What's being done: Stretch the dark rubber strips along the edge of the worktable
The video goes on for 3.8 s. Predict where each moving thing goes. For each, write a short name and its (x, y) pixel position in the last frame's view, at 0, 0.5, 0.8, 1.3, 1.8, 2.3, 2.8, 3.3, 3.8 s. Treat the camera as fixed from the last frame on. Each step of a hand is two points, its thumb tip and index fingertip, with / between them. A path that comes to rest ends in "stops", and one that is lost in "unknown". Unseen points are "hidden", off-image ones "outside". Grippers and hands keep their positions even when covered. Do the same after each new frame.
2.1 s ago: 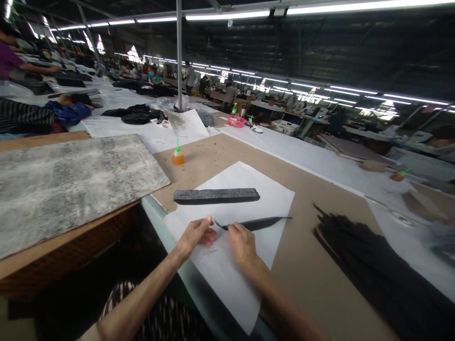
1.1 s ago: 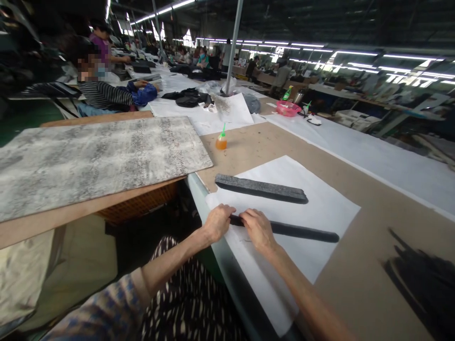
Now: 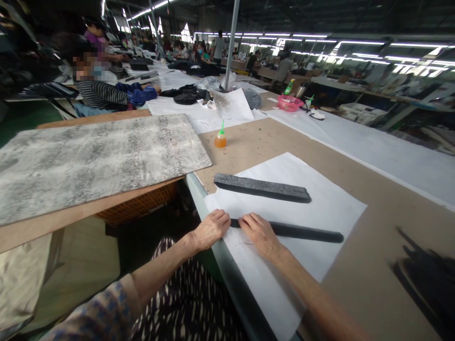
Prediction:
dark rubber strip: (282, 229) (283, 230) (282, 232) (268, 236) (265, 233) (256, 235) (239, 240) (231, 240) (234, 242)
left hand: (226, 226)/(231, 225) (221, 230)/(229, 224) (219, 226)/(228, 223) (205, 219)/(211, 223) (211, 225)/(211, 234) (204, 229)/(204, 236) (198, 236)/(196, 242) (201, 230)/(204, 236) (220, 237)/(218, 244)
right hand: (246, 226)/(239, 222) (245, 226)/(234, 219) (247, 227)/(236, 222) (235, 234)/(224, 228) (234, 232)/(226, 228) (249, 235)/(238, 231) (243, 239)/(234, 236) (235, 240)/(228, 237) (257, 239)/(246, 236)

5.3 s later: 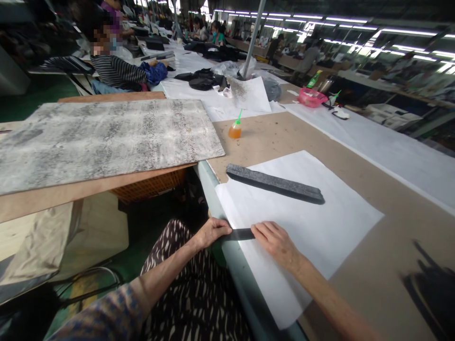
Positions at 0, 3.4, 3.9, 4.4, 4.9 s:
dark rubber strip: (233, 234) outside hidden hidden hidden
right hand: (260, 234)/(250, 230) outside unknown

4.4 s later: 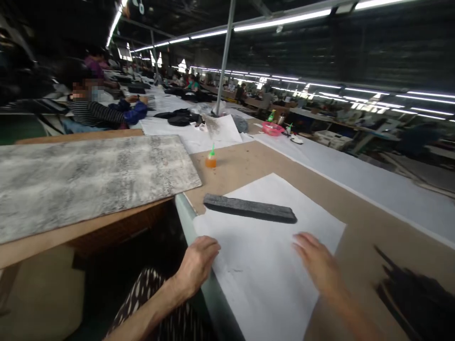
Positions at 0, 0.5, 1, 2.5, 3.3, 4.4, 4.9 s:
dark rubber strip: hidden (249, 205) (246, 210) (344, 234) (274, 256) stops
left hand: (217, 251)/(224, 251) (214, 238)/(218, 242) (219, 229)/(225, 224) unknown

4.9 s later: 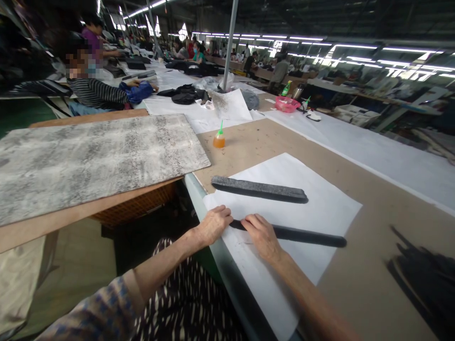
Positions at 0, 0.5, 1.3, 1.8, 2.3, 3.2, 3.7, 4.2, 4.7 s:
dark rubber strip: (286, 233) (284, 233) (283, 240) (268, 236) (262, 238) (241, 240) (226, 241) (223, 242) (221, 242)
left hand: (228, 222)/(229, 225) (224, 229)/(230, 225) (210, 220)/(219, 217) (216, 223)/(214, 235) (209, 226)/(208, 236) (197, 235)/(196, 243) (196, 239)/(194, 241) (193, 225)/(194, 228) (219, 237)/(218, 245)
right hand: (248, 225)/(242, 225) (247, 228)/(237, 221) (249, 234)/(236, 227) (233, 233)/(222, 226) (245, 235)/(236, 231) (260, 239)/(248, 235) (237, 237)/(229, 235) stops

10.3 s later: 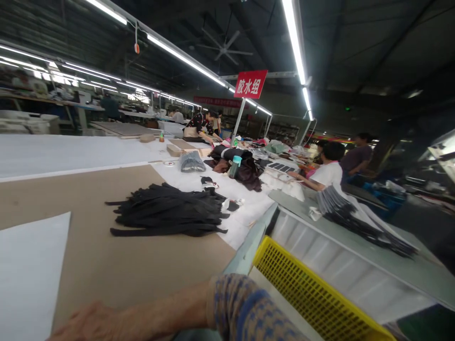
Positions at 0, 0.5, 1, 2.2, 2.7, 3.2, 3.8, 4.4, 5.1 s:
dark rubber strip: hidden hidden hidden hidden outside (26, 225) outside outside outside

